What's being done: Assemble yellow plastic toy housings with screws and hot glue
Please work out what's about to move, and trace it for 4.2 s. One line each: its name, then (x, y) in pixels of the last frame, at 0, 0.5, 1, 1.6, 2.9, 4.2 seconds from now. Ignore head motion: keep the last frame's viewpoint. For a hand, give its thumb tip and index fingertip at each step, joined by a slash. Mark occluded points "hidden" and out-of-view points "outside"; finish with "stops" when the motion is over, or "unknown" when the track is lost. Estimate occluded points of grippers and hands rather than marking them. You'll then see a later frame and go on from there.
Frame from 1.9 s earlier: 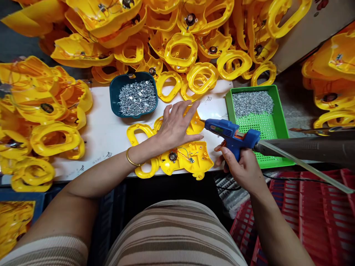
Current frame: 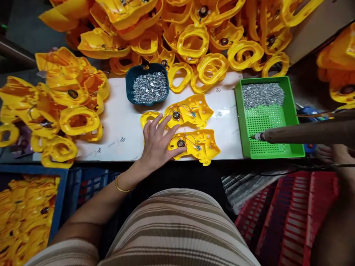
yellow toy housing with ring handle: (186, 146) (184, 146) (184, 147) (189, 150) (189, 150) (181, 152)
left hand: (184, 148)/(178, 127) (186, 146)/(182, 131) (185, 144)/(183, 130) (212, 147)/(214, 141) (214, 147)/(212, 150) (209, 147)/(208, 133)

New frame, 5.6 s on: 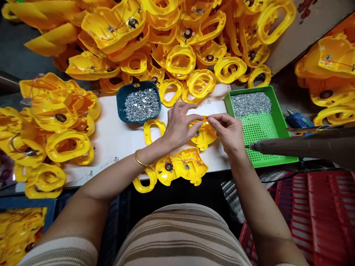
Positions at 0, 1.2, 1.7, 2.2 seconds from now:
left hand: (202, 122)/(203, 119) (208, 133)/(206, 137) (204, 132)/(206, 133) (208, 127)/(210, 114)
right hand: (207, 117)/(206, 117) (214, 135)/(208, 126) (209, 129)/(203, 127) (205, 124)/(202, 120)

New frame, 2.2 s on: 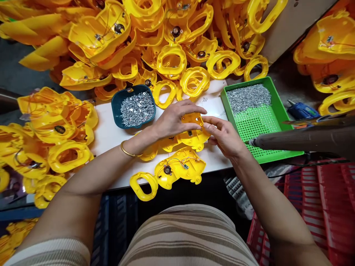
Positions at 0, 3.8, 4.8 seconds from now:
yellow toy housing with ring handle: (59, 129) (59, 129) (56, 119)
yellow toy housing with ring handle: (30, 162) (30, 162) (16, 185)
small round wired speaker: (59, 129) (59, 129) (53, 118)
left hand: (204, 125)/(205, 112) (5, 144)/outside (36, 168)/(18, 161)
right hand: (200, 123)/(198, 119) (130, 148)/(131, 139) (77, 133)/(85, 125)

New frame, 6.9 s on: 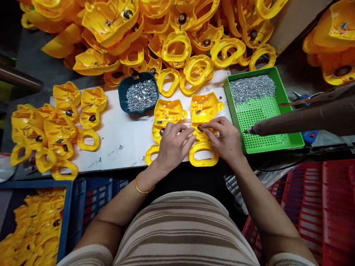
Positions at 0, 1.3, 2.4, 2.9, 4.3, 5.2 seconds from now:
yellow toy housing with ring handle: (204, 124) (204, 129) (202, 127) (204, 131) (207, 133) (209, 131)
small round wired speaker: (200, 129) (202, 137) (199, 133) stops
left hand: (196, 136)/(196, 128) (201, 132)/(200, 131) (198, 137)/(197, 119) (197, 138)/(198, 124) (206, 123)/(207, 120) (210, 122)/(207, 126)
right hand: (204, 127)/(202, 125) (206, 142)/(203, 133) (201, 135)/(201, 131) (204, 137)/(202, 132) (220, 128)/(218, 116) (213, 132)/(211, 132)

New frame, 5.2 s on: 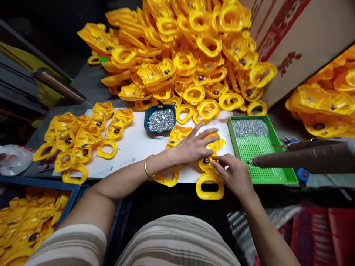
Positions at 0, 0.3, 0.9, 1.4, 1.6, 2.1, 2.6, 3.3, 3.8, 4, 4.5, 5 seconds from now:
yellow toy housing with ring handle: (210, 159) (207, 161) (203, 158) (204, 158) (204, 157) (205, 156) (202, 151) (203, 155) stops
yellow toy housing with ring handle: (173, 148) (173, 148) (173, 148) (173, 148) (173, 148) (173, 148) (175, 148) (170, 154) (168, 155) (169, 154) (173, 159) (174, 159)
small round wired speaker: (170, 153) (170, 153) (170, 153) (170, 153) (170, 153) (170, 153) (170, 153) (165, 157) (168, 160) (169, 159) (170, 162) (171, 163)
left hand: (211, 152)/(208, 155) (207, 157)/(212, 154) (199, 184)/(196, 166) (197, 183)/(198, 164) (197, 182)/(199, 163) (195, 177)/(196, 164) (168, 151)/(163, 152) (161, 158)/(159, 156) (167, 163)/(162, 164) (168, 154)/(165, 153) (168, 171)/(164, 149) (170, 174)/(165, 148)
right hand: (213, 161)/(211, 160) (214, 163)/(210, 159) (209, 170)/(207, 168) (204, 170)/(203, 170) (204, 172)/(204, 171) (214, 184)/(207, 170) (190, 167)/(184, 161) (191, 163)/(186, 159) (171, 164)/(169, 156) (171, 162)/(171, 156) (171, 164)/(174, 161) (172, 165)/(175, 162)

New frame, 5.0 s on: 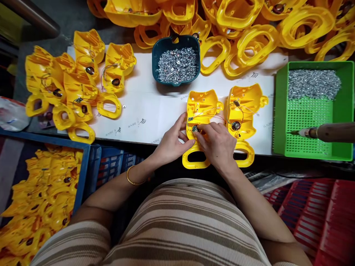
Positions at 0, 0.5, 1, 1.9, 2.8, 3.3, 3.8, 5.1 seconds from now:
yellow toy housing with ring handle: (199, 125) (197, 125) (198, 126) (196, 125) (193, 124) (193, 122) (192, 122) (202, 123)
left hand: (193, 141)/(187, 110) (194, 135)/(184, 103) (195, 132)/(188, 100) (202, 132)/(209, 126) (182, 139)/(173, 126) (193, 146)/(186, 143) (193, 147)/(186, 143) (201, 113)/(197, 113)
right hand: (196, 131)/(199, 128) (200, 131)/(198, 126) (203, 133)/(200, 127) (205, 139)/(203, 138) (202, 136)/(199, 136) (194, 136)/(193, 136) (197, 147)/(192, 138) (196, 119)/(194, 114)

